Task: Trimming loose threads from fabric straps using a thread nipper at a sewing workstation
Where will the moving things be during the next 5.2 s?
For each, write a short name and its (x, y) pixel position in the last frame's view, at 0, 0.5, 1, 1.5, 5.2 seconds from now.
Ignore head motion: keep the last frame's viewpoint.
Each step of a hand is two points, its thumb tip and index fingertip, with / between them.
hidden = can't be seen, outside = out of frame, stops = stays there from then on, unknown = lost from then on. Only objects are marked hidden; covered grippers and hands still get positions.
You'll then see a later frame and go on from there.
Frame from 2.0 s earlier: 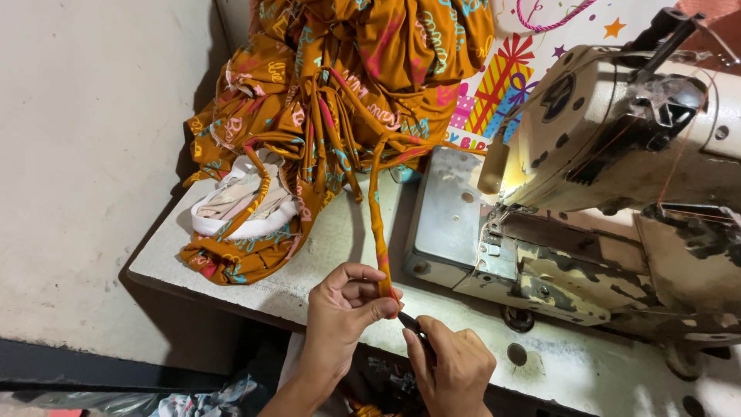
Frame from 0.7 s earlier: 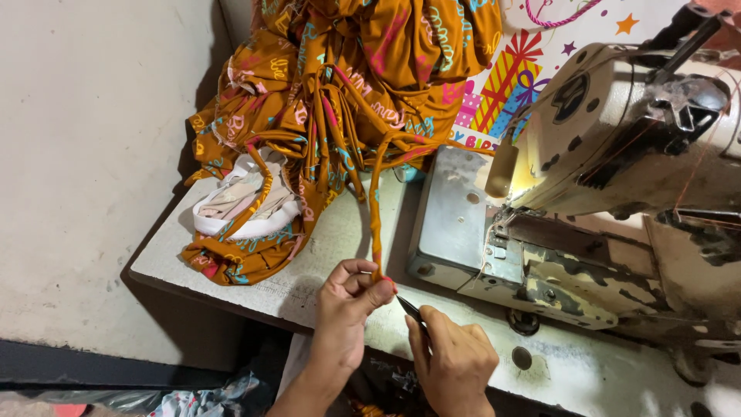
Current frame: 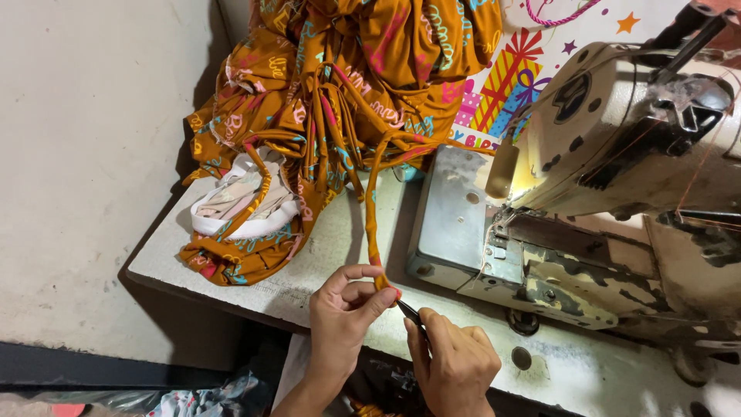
black thread nipper: (412, 316) (414, 319) (410, 323) (413, 311) (528, 377)
orange printed fabric strap: (372, 218) (379, 220) (389, 220) (377, 218) hidden
left hand: (396, 292)/(383, 274) (404, 298)/(397, 289) (407, 302)/(384, 269) (402, 298)/(388, 287) (343, 195)/(343, 181)
right hand: (409, 318)/(419, 320) (405, 315)/(416, 317) (399, 312)/(408, 315) (402, 309)/(414, 305) (521, 381)/(516, 363)

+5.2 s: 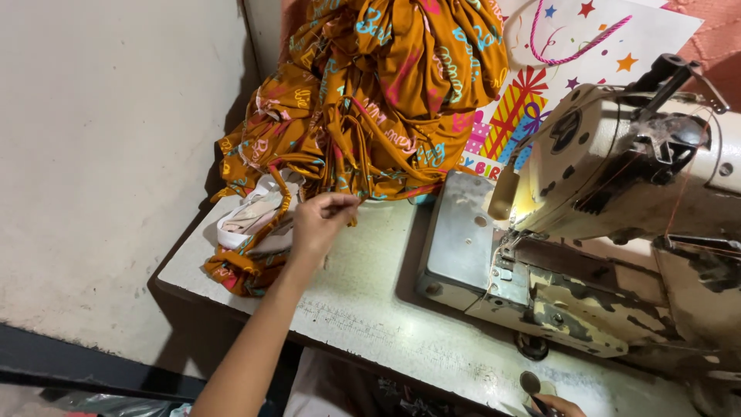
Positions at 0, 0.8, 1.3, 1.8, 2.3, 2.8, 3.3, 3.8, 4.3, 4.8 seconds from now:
black thread nipper: (541, 407) (406, 300) (411, 377) (410, 322) (460, 360) (449, 352) (450, 355) (443, 354) (439, 348) (436, 340)
orange printed fabric strap: (344, 185) (351, 231) (358, 232) (360, 241) (358, 235) (374, 255) (380, 254) (381, 252) (379, 252) (379, 244)
left hand: (358, 214)/(358, 200) (389, 332)/(405, 270) (402, 303)/(399, 269) (408, 341)/(416, 281) (381, 290)/(377, 264) (405, 328)/(392, 300) (417, 326)/(403, 313) (428, 336)/(412, 316) (435, 340)/(419, 315) (428, 323)/(414, 298)
right hand: (533, 411)/(528, 391) (383, 296)/(381, 302) (398, 378)/(407, 338) (408, 320)/(423, 325) (444, 356)/(460, 353) (441, 353)/(451, 349) (447, 357)/(456, 357) (438, 353)/(446, 357) (431, 341)/(442, 347) (430, 335)/(440, 336)

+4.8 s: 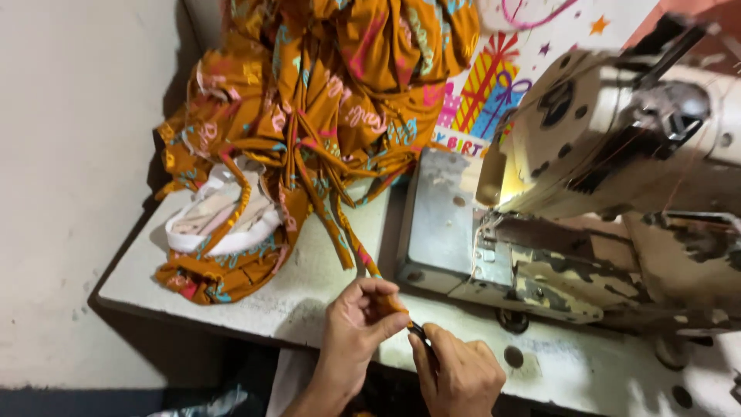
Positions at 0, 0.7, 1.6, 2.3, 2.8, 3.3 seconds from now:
black thread nipper: (420, 335) (424, 338) (413, 341) (411, 338) (410, 334) (404, 336)
left hand: (411, 317)/(394, 292) (397, 313)/(395, 293) (404, 325)/(388, 296) (400, 321)/(382, 289) (399, 320)/(378, 290) (396, 319)/(372, 291)
right hand: (414, 331)/(424, 330) (422, 340)/(434, 342) (410, 341)/(420, 342) (408, 337)/(417, 340) (406, 333)/(416, 334) (399, 332)/(409, 335)

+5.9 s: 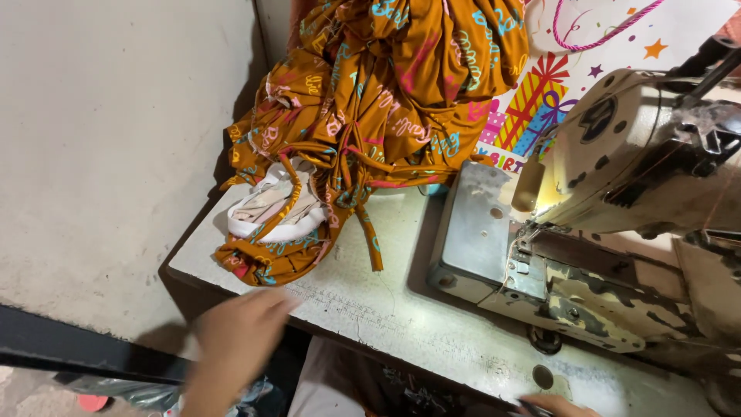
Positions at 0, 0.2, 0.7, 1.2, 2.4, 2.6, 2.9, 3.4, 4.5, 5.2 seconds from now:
black thread nipper: (533, 409) (427, 384) (442, 365) (460, 342) (455, 344) (439, 343) (422, 340) (426, 338) (427, 340) (432, 335)
orange printed fabric strap: (368, 232) (369, 227) (368, 224) (383, 244) (380, 248) (380, 248) (380, 250) (383, 251) stops
left hand: (287, 310)/(294, 299) (388, 243)/(360, 247) (374, 238)/(367, 236) (413, 292)/(412, 274) (395, 306)/(394, 285) (402, 311)/(395, 291) (408, 317)/(397, 296) (424, 325)/(411, 303) (424, 324)/(405, 295) (424, 318)/(405, 299)
right hand: (511, 416)/(506, 389) (438, 391)/(426, 359) (398, 378)/(383, 360) (441, 338)/(452, 332) (446, 348)/(457, 338) (433, 347)/(442, 342) (419, 343)/(428, 342) (417, 331)/(430, 343) (419, 333)/(432, 344) (423, 335)/(434, 335)

